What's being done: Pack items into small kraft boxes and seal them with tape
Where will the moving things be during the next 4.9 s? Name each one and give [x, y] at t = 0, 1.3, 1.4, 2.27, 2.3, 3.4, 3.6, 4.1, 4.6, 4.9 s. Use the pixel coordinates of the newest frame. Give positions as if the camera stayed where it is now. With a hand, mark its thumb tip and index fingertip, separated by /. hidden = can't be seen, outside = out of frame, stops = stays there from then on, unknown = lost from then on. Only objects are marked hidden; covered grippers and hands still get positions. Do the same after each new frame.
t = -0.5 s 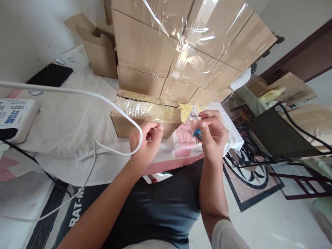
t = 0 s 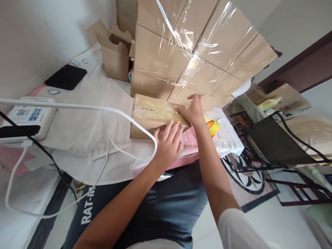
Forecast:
small sheet of blue-edged labels: hidden hidden hidden [190, 138] [190, 138] [195, 125] [192, 124] [191, 121] [190, 126] [190, 126]
left hand: [179, 139]/[183, 127] [183, 164]/[183, 166] [183, 165]/[183, 166] [189, 144]/[187, 145] [189, 144]/[187, 145] [185, 145]/[181, 150] [188, 147]/[182, 153] [187, 147]/[182, 154] [187, 144]/[182, 149] [191, 146]/[186, 149]
right hand: [180, 103]/[186, 99] [202, 114]/[199, 112] [201, 117]/[198, 115] [193, 136]/[193, 136] [193, 137]/[192, 137] [199, 125]/[197, 123] [196, 124]/[193, 121] [195, 121]/[193, 118] [191, 144]/[186, 143] [195, 146]/[189, 145]

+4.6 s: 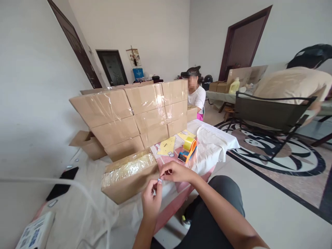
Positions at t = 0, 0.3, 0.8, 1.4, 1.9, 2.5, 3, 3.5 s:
small kraft box: [130, 176] [130, 176] [134, 170] [134, 171] [132, 173] [132, 174] [174, 140] [208, 113]
small white label sticker: [160, 181] [162, 177] [162, 168] [157, 169] hidden hidden hidden hidden
left hand: [160, 182]/[160, 189] [163, 181]/[163, 187] [134, 168]/[136, 162] [133, 171]/[136, 165] [133, 171]/[136, 165] [133, 175]/[136, 169] [127, 186]/[128, 174] [97, 209]/[100, 194]
right hand: [160, 181]/[159, 181] [163, 181]/[162, 181] [161, 171]/[160, 172] [155, 172]/[157, 170] [151, 188]/[148, 173] [149, 193]/[156, 155] unknown

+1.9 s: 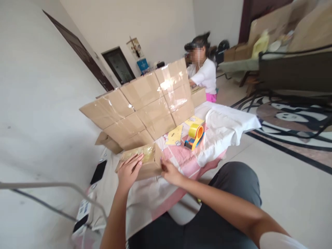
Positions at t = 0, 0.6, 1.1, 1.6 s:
small kraft box: [141, 163] [140, 164] [174, 130] [210, 93]
left hand: [140, 161]/[143, 156] [140, 165]/[143, 159] [135, 174]/[134, 164] [111, 191]/[111, 181]
right hand: [158, 175]/[155, 162] [156, 179]/[160, 146] unknown

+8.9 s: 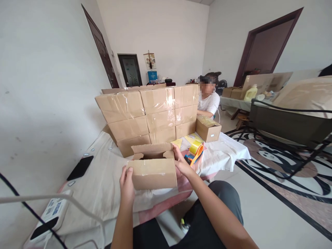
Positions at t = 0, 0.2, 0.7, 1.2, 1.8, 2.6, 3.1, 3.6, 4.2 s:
orange and blue tape dispenser with yellow roll: [194, 152] [194, 152] [191, 153] [189, 157] [187, 164] [190, 159] [188, 185] [197, 156] [190, 152]
small kraft box: [153, 168] [152, 169] [155, 169] [155, 166] [150, 162] stops
strip of clear tape: hidden hidden hidden hidden hidden [192, 189] [178, 177] [165, 166] [153, 189]
right hand: [169, 159]/[169, 142] [170, 159]/[168, 146] [186, 151]/[186, 149] unknown

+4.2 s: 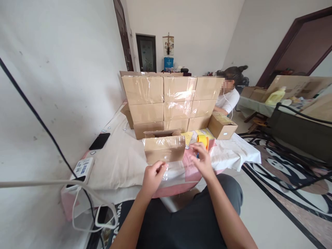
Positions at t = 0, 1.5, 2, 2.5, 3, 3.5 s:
strip of clear tape: [167, 170] [148, 136] [151, 140] stops
left hand: [167, 165]/[166, 169] [147, 141]/[140, 131] [154, 152]/[156, 150] [155, 155]/[158, 155] [156, 152]/[158, 146] [156, 153]/[159, 147]
right hand: [190, 154]/[190, 147] [150, 134]/[151, 133] [150, 134]/[153, 136] [145, 133]/[153, 133] [147, 136]/[151, 138] [150, 135]/[151, 135]

